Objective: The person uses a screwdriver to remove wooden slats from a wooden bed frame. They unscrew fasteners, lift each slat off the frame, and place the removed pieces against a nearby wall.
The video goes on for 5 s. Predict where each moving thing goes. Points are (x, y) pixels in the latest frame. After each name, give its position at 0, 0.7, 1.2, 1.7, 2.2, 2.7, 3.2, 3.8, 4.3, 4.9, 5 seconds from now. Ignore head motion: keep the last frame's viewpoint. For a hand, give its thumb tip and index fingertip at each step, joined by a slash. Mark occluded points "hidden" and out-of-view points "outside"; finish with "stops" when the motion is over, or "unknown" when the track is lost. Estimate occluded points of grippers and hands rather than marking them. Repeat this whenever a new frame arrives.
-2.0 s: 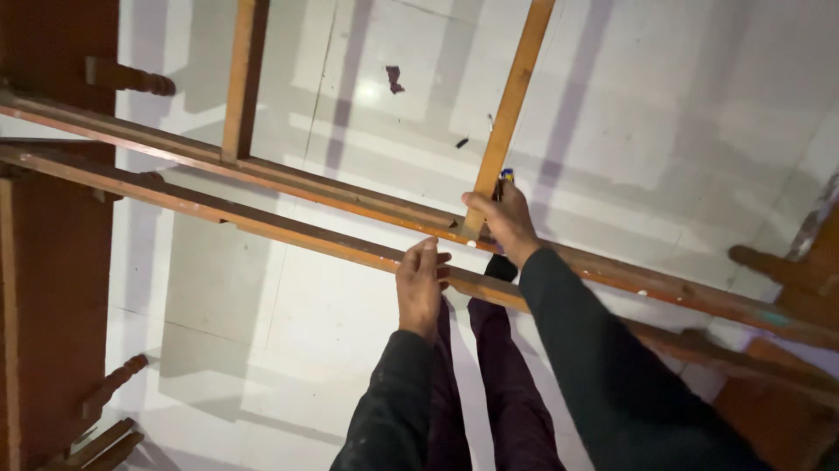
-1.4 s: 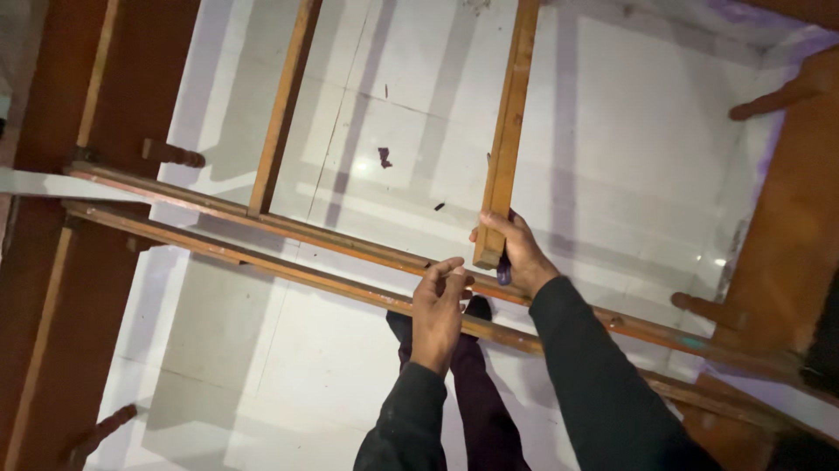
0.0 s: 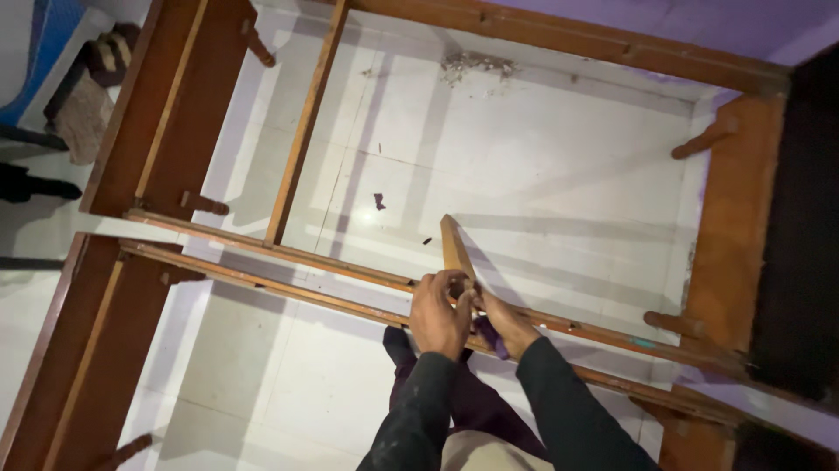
wooden slat: (456, 255) (439, 250) (454, 236) (490, 266) (562, 306) (500, 289) (399, 329) outside outside outside outside
purple-handled screwdriver: (482, 324) (463, 255) (471, 256) (512, 231) (585, 269) (600, 333) (543, 338) (365, 444) outside outside outside
left hand: (470, 296)/(459, 278) (443, 273)/(432, 251) (449, 250)/(448, 222) (574, 295)/(584, 280) (544, 312)/(533, 280) (289, 259)/(356, 232) (208, 355)/(240, 292) outside outside outside outside
right hand: (477, 283)/(465, 301) (457, 289)/(467, 251) (454, 272)/(466, 254) (464, 269)/(471, 258) (553, 283)/(548, 278) (676, 342)/(591, 313) (613, 342)/(530, 287) (382, 449)/(353, 402) outside outside outside

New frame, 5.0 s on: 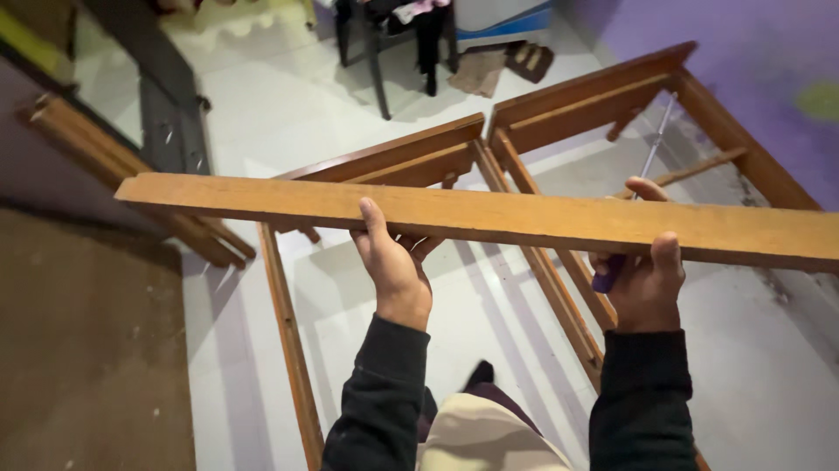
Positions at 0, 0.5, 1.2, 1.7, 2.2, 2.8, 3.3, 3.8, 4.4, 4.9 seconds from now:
wooden slat: (492, 217) (427, 182) (386, 112) (333, 109) (180, 41) (177, 72) (211, 77) (186, 59) (189, 94) (185, 98)
purple-handled screwdriver: (633, 196) (527, 121) (390, 17) outside outside (151, 19) (201, 51) (190, 14) (176, 60) (179, 76)
left hand: (363, 203)/(371, 193) (296, 188)/(305, 180) (267, 174)/(292, 163) (244, 189)/(261, 188) (184, 173)/(221, 182) (166, 40)/(128, 31) (197, 48)/(176, 43) (184, 45)/(166, 39) (188, 91)/(178, 88) (178, 91)/(158, 74)
right hand: (675, 240)/(632, 184) (576, 166)/(525, 126) (424, 53)/(400, 22) (298, 16)/(312, 2) (136, 34)/(168, 32) (176, 81)/(181, 65) (213, 82)/(222, 70) (209, 35)/(186, 28) (205, 79)/(173, 64) (211, 97)/(178, 76)

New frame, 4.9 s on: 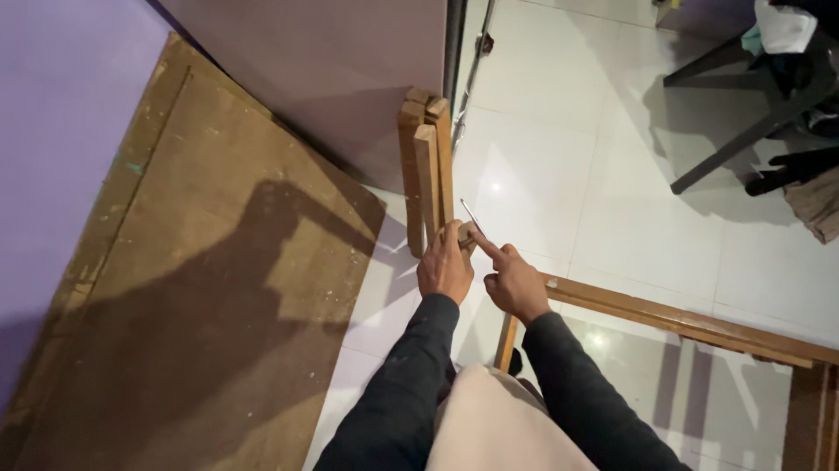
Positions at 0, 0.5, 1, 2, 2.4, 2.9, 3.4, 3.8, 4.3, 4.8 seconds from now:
wooden slat: (463, 241) (449, 239) (440, 224) (440, 230) (411, 193) (425, 194) (425, 205) stops
purple-handled screwdriver: (478, 229) (484, 206) (489, 207) (471, 181) (448, 154) (449, 148) (448, 137) (442, 126) stops
wooden slat: (430, 190) (430, 190) (412, 162) (415, 238) (393, 217) (397, 215) (392, 216) (387, 215) stops
wooden slat: (444, 164) (444, 164) (444, 164) (444, 164) (416, 163) (430, 139) (432, 131) (430, 131) (429, 126) (430, 117)
wooden slat: (410, 183) (410, 183) (410, 183) (393, 242) (379, 216) (379, 219) (369, 216) (365, 210) (362, 207) (358, 203)
wooden slat: (417, 98) (417, 98) (417, 98) (393, 151) (376, 106) (391, 112) stops
left hand: (465, 249)/(459, 221) (429, 240)/(440, 197) (427, 218)/(428, 172) (405, 158)/(345, 143) (386, 102)/(349, 83) (396, 108)/(358, 89) (391, 103)/(344, 93) (355, 99)/(347, 102) stops
right hand: (495, 279)/(477, 230) (488, 265)/(486, 210) (490, 267)/(493, 213) (455, 210)/(472, 185) (406, 177)/(438, 153) (424, 164)/(438, 145) (421, 160)/(435, 134) (405, 161)/(435, 124) (404, 160)/(433, 122) (404, 151)/(432, 104)

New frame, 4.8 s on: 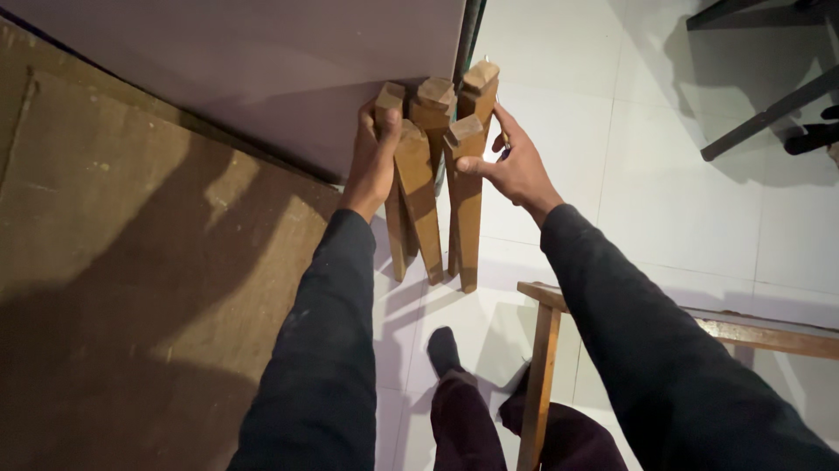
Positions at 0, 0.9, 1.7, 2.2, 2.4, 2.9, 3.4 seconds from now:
wooden slat: (467, 209) (470, 192) (471, 182) (468, 192) stops
purple-handled screwdriver: (503, 135) (516, 91) (506, 106) (533, 101) (552, 138) (627, 315) outside
wooden slat: (421, 207) (421, 195) (425, 183) (425, 177) (430, 197) stops
wooden slat: (480, 109) (482, 87) (469, 82) stops
wooden slat: (395, 209) (394, 201) (393, 208) (415, 252) stops
left hand: (394, 115)/(386, 100) (400, 112)/(370, 87) (389, 99)/(378, 84) (373, 115)/(336, 91) (402, 154)/(343, 136) (596, 403)/(558, 343) outside
right hand: (457, 170)/(487, 100) (484, 106)/(489, 64) (475, 117)/(473, 66) (504, 116)/(510, 79) (525, 146)/(553, 126) (609, 350)/(639, 270) outside

